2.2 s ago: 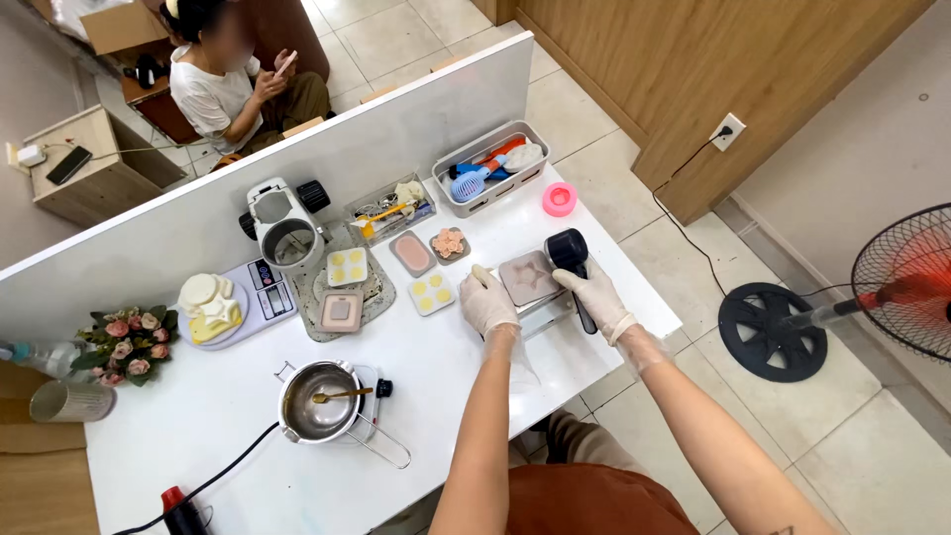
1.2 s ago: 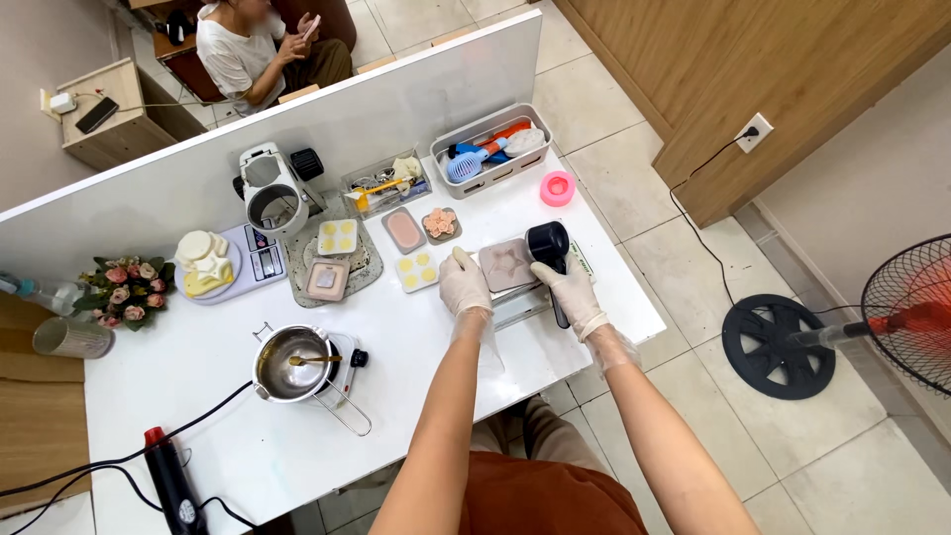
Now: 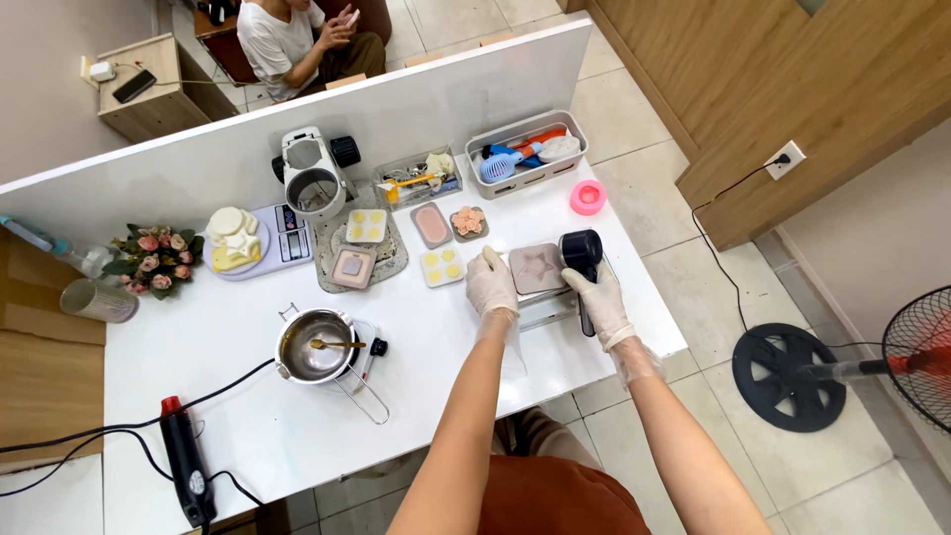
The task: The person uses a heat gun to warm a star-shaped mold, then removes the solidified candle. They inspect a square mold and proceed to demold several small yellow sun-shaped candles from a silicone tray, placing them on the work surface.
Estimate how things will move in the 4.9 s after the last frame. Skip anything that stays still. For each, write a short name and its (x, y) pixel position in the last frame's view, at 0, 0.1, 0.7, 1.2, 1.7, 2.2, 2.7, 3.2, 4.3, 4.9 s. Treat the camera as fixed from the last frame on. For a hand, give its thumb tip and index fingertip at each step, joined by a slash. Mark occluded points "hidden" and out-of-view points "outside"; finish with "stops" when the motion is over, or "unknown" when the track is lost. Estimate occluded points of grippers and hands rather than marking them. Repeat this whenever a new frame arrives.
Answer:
right hand: (564, 272)/(570, 261) (565, 272)/(569, 261) (563, 273)/(569, 262) (557, 272)/(562, 268) (555, 271)/(561, 270) (555, 272)/(562, 265) (561, 283)/(569, 265) (569, 283)/(576, 265) (571, 287)/(575, 271) (568, 278)/(574, 280)

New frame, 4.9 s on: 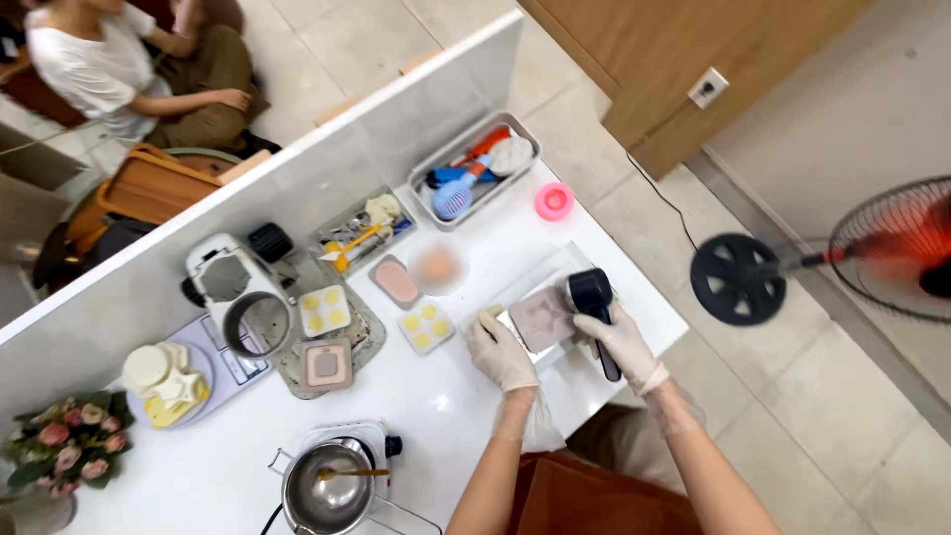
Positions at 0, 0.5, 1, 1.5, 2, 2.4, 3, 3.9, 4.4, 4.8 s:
dark handheld fan: (591, 299) (578, 299) (579, 289) (576, 300) (594, 293) (591, 327) (593, 345) (541, 347) (542, 350) (564, 352)
left hand: (488, 314)/(501, 313) (484, 313)/(497, 313) (486, 306)/(496, 310) (491, 306)/(495, 315) (489, 382)/(480, 390) (471, 380)/(462, 366) (477, 376)/(469, 349) (479, 387)/(471, 361) stops
right hand: (580, 319)/(581, 311) (566, 319)/(568, 304) (568, 309)/(574, 291) (568, 316)/(579, 299) (584, 312)/(588, 296) (575, 338)/(572, 336) (567, 360)/(575, 354) (521, 357)/(549, 318) (522, 360)/(549, 322) (540, 362)/(570, 328)

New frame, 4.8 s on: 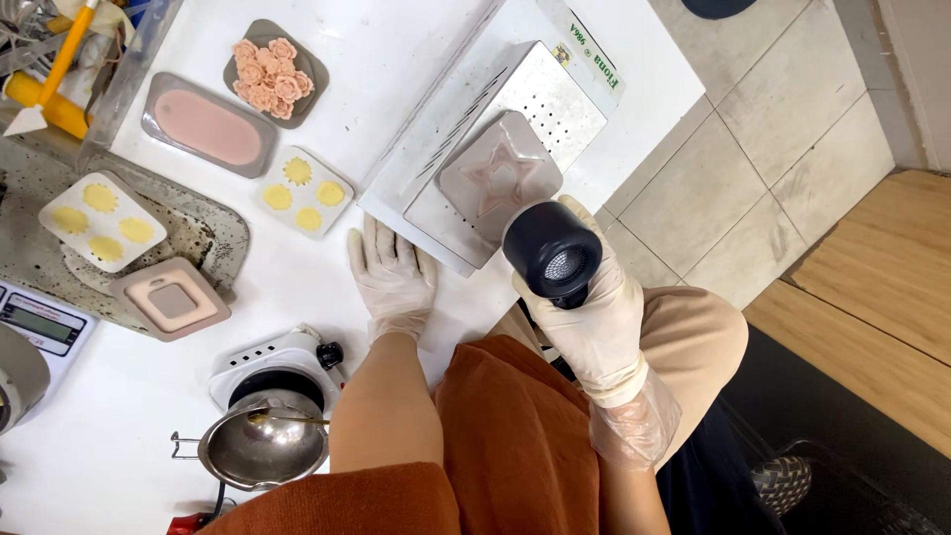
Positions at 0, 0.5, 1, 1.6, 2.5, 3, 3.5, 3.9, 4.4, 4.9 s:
dark handheld fan: (554, 256) (561, 253) (497, 281) (570, 247) (600, 221) (594, 218) (572, 220) (610, 207) (521, 231) (601, 204)
left hand: (424, 247)/(401, 211) (428, 236)/(408, 199) (426, 232)/(407, 197) (430, 232)/(408, 194) (427, 229)/(408, 192) stops
right hand: (516, 277)/(563, 208) (521, 274)/(564, 215) (469, 303)/(502, 228) (527, 266)/(554, 232) (548, 246)/(577, 212) (544, 241)/(574, 211) (525, 245)/(554, 210) (557, 230)/(586, 200) (480, 255)/(518, 209) (547, 229)/(577, 201)

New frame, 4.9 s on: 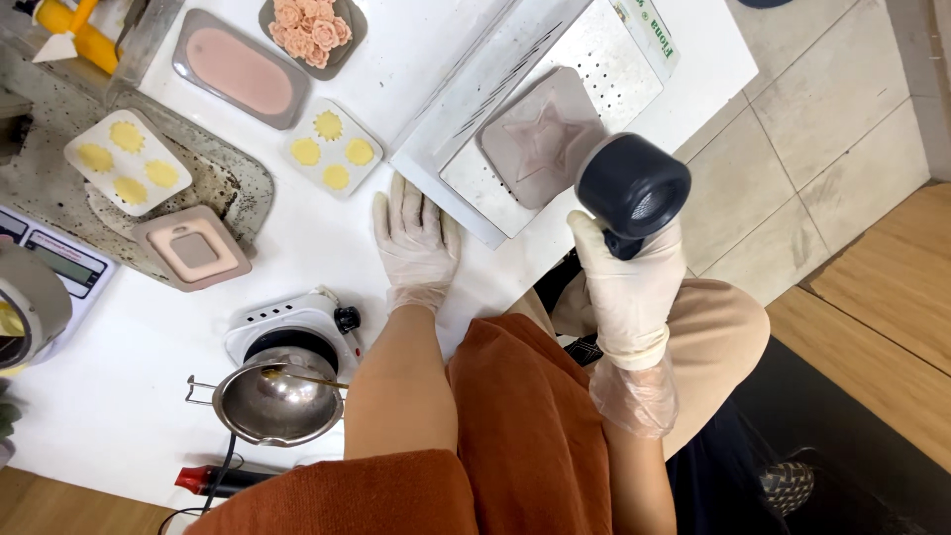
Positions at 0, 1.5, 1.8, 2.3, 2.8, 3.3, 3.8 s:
dark handheld fan: (632, 195) (642, 203) (641, 204) (637, 217) (612, 243) (601, 248) (637, 240)
left hand: (447, 212)/(429, 175) (448, 211)/(430, 174) (446, 210)/(429, 172) (446, 207)/(431, 171) (444, 206)/(429, 171) (445, 207)/(432, 188) (444, 198)/(433, 196)
right hand: (574, 219)/(606, 191) (583, 225)/(615, 198) (581, 226)/(616, 197) (584, 235)/(618, 205) (562, 260)/(592, 233) (552, 270)/(582, 238) (584, 258)/(613, 235)

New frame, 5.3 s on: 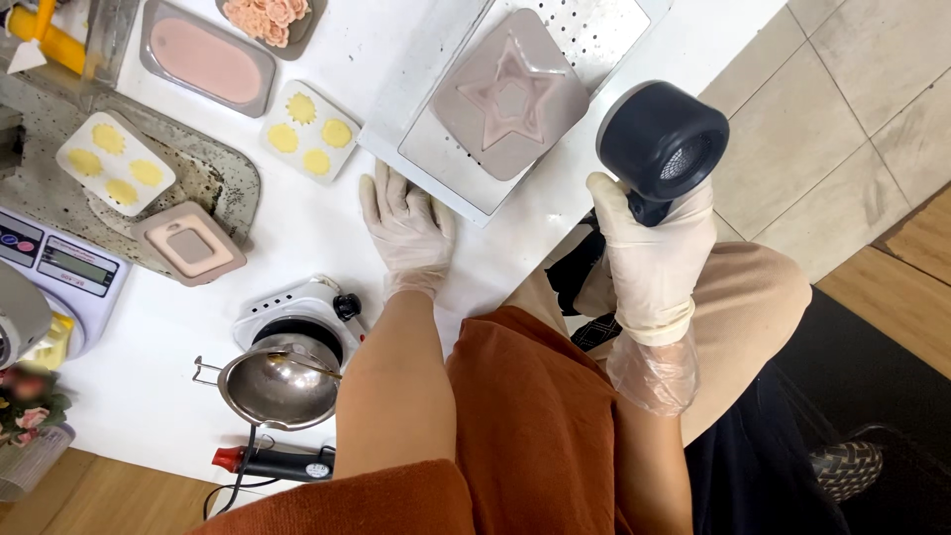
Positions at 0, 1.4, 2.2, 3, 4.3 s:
dark handheld fan: (661, 150) (580, 190) (596, 176) (600, 170) (611, 158)
right hand: (593, 181)/(631, 148) (528, 221)/(558, 186) (543, 208)/(572, 174) (546, 203)/(577, 169) (556, 192)/(589, 160)

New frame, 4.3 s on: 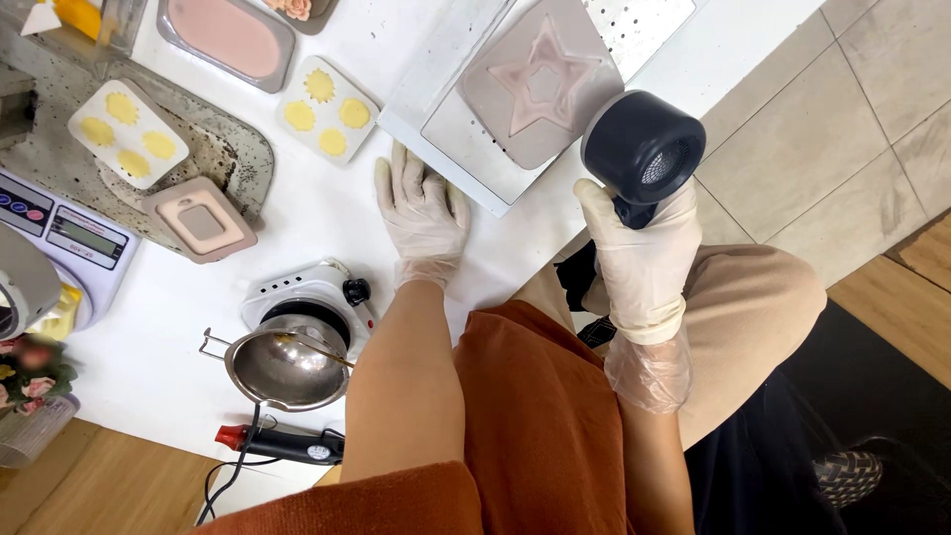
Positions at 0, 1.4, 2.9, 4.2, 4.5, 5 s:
dark handheld fan: (643, 156) (616, 169) (642, 150) (611, 176) (608, 179) (615, 173)
right hand: (582, 189)/(619, 157) (561, 201)/(594, 166) (581, 182)/(616, 152) (560, 204)/(590, 173) (556, 211)/(587, 174) (562, 202)/(592, 174)

